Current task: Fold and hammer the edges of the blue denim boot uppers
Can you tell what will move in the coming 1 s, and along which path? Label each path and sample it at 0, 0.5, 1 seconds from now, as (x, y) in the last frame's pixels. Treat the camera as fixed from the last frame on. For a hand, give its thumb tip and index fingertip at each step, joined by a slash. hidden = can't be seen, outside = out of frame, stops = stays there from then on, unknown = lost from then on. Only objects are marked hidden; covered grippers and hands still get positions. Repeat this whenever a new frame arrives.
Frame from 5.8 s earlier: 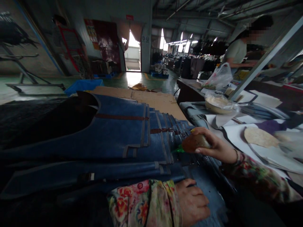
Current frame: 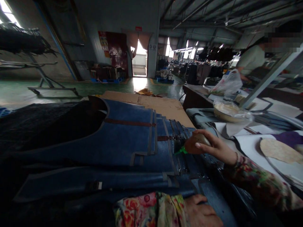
amber glue bottle with green nozzle: (196, 144) (203, 159) (204, 162)
right hand: (197, 145)/(194, 134) (204, 161)/(199, 147) (207, 167)/(203, 150)

